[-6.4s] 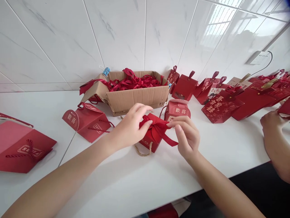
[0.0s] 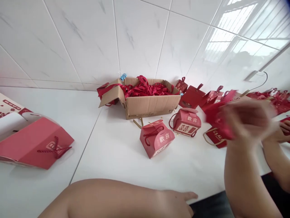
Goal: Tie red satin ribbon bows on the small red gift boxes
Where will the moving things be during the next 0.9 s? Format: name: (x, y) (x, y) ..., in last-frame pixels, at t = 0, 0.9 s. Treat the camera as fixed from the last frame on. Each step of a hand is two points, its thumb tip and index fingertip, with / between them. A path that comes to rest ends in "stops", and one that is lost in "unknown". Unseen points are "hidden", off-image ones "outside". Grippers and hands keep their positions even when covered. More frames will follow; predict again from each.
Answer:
red satin ribbon: (220, 114) (191, 154)
left hand: outside (148, 137)/(145, 133)
right hand: (207, 118)/(207, 117) (177, 137)/(174, 127)

